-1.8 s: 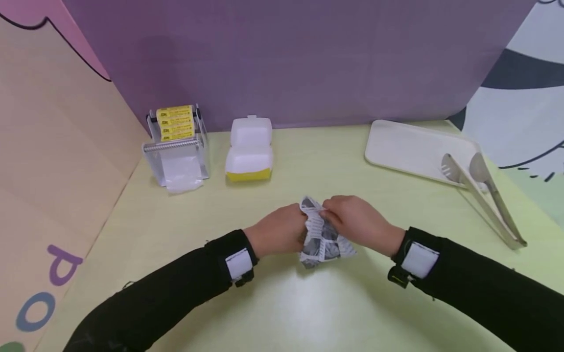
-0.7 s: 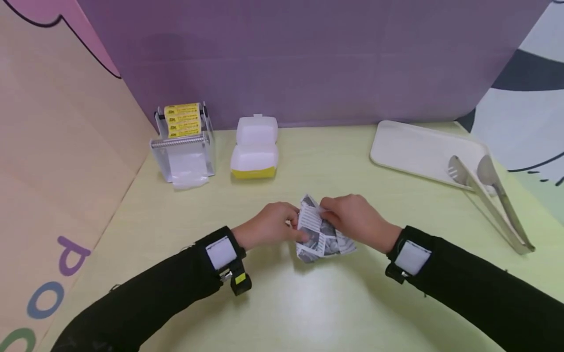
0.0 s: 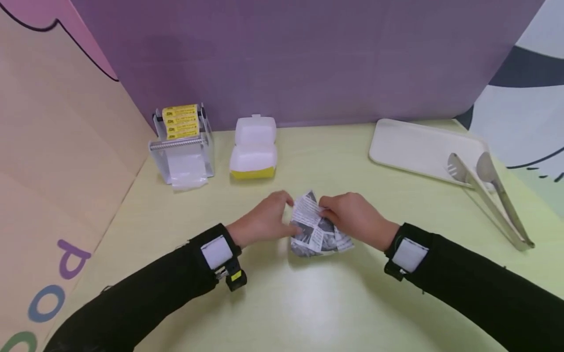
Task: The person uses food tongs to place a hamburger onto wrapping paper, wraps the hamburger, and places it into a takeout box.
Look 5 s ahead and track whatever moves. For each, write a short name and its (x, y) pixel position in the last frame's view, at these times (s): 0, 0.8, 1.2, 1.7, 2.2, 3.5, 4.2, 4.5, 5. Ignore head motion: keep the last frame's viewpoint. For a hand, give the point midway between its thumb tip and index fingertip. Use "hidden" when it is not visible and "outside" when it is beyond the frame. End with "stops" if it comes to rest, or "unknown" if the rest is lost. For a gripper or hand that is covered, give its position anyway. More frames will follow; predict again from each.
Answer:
hamburger in newsprint wrapping paper: (317, 231) (324, 226) (324, 229) (326, 229) (329, 233) (324, 238) (312, 236) (309, 235) (302, 233)
left hand: (304, 222) (322, 237) (320, 238) (322, 235) (322, 238) (320, 240) (311, 232) stops
right hand: (324, 215) (345, 238) (345, 245) (347, 248) (347, 254) (338, 233) (333, 243) (329, 238) (322, 245)

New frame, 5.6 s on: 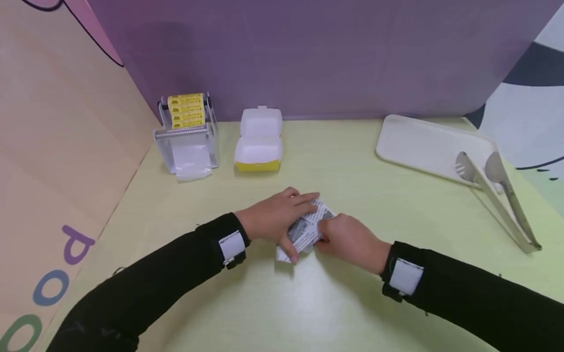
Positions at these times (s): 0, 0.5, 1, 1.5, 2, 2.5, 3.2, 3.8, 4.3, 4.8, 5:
hamburger in newsprint wrapping paper: (306, 229) (305, 230) (302, 230) (301, 231) (301, 234) (303, 228) (299, 230) (295, 232) (284, 231) stops
left hand: (310, 234) (310, 230) (307, 231) (304, 235) (308, 230) (309, 228) (305, 230) (298, 230) (253, 187) (180, 155) (182, 152)
right hand: (323, 244) (322, 244) (320, 234) (315, 232) (311, 229) (280, 182) (306, 223) (294, 230) (288, 233) stops

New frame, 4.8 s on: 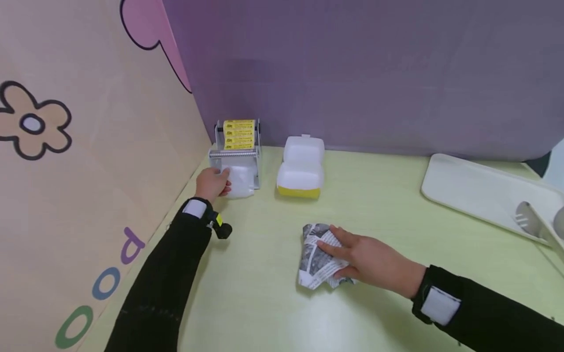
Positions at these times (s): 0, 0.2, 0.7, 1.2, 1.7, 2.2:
left hand: (228, 172) (230, 169) (231, 174) (230, 179) (225, 167) (238, 154)

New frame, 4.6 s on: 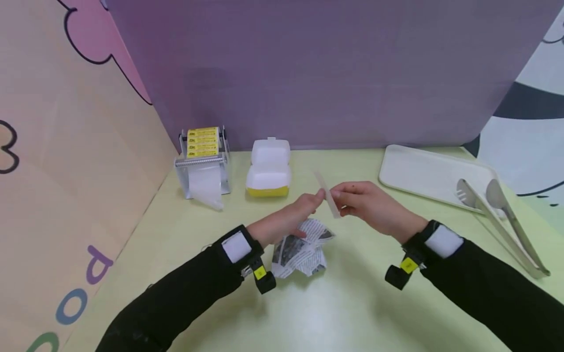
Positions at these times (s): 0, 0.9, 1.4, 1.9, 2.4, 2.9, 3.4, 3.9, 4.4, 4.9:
hamburger in newsprint wrapping paper: (301, 249) (301, 250) (302, 246) (300, 245) (293, 234) (292, 230) stops
yellow sticker label: (327, 194) (348, 226) (345, 224) (335, 239) (330, 257) (306, 247) (303, 249) (297, 248) (308, 245) (307, 245)
left hand: (322, 194) (331, 213) (325, 243) (323, 242) (317, 239) (310, 242) (309, 248) (311, 250) (311, 243) (312, 241)
right hand: (330, 198) (345, 224) (351, 226) (343, 242) (336, 255) (315, 246) (308, 248) (306, 248) (307, 246) (319, 248)

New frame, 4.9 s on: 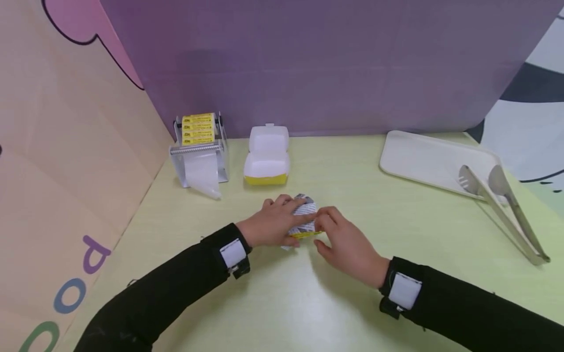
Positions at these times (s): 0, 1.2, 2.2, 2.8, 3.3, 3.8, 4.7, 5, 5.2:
hamburger in newsprint wrapping paper: (294, 219) (295, 221) (296, 226) (290, 225) (294, 227) (356, 219) (396, 218) (371, 200) (326, 222)
white and yellow takeout box: (267, 155) (267, 155) (267, 155) (267, 155) (268, 155) (273, 177) (320, 224) stops
yellow sticker label: (305, 235) (304, 235) (296, 240) (292, 241) (298, 244) (359, 237) (396, 234) (369, 218) (328, 245)
left hand: (310, 230) (309, 227) (301, 220) (284, 202) (259, 181) (276, 208) (321, 279) (317, 222) (309, 221)
right hand: (317, 238) (321, 228) (303, 226) (299, 221) (299, 228) (360, 222) (401, 219) (373, 206) (334, 225)

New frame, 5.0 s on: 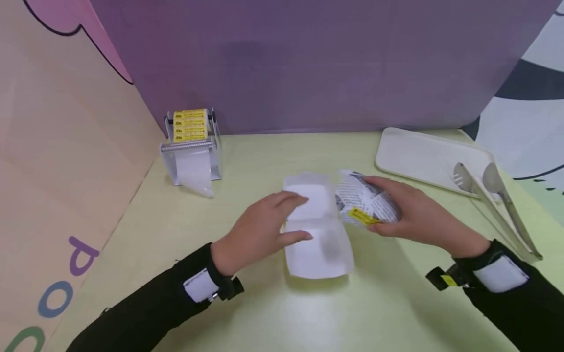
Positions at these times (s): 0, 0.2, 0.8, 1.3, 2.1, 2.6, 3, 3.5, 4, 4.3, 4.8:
hamburger in newsprint wrapping paper: (366, 199) (320, 222) (312, 237) (316, 247) (320, 248) (317, 249) stops
yellow sticker label: (364, 217) (322, 245) (314, 256) (315, 266) (317, 270) (312, 268) stops
left hand: (311, 221) (303, 221) (303, 238) (305, 252) (296, 244) (298, 241) (299, 238) (301, 239) (290, 224) stops
right hand: (368, 205) (328, 224) (319, 237) (324, 253) (349, 247) (344, 256) (347, 248) (347, 244) (351, 230) (344, 235) (337, 236)

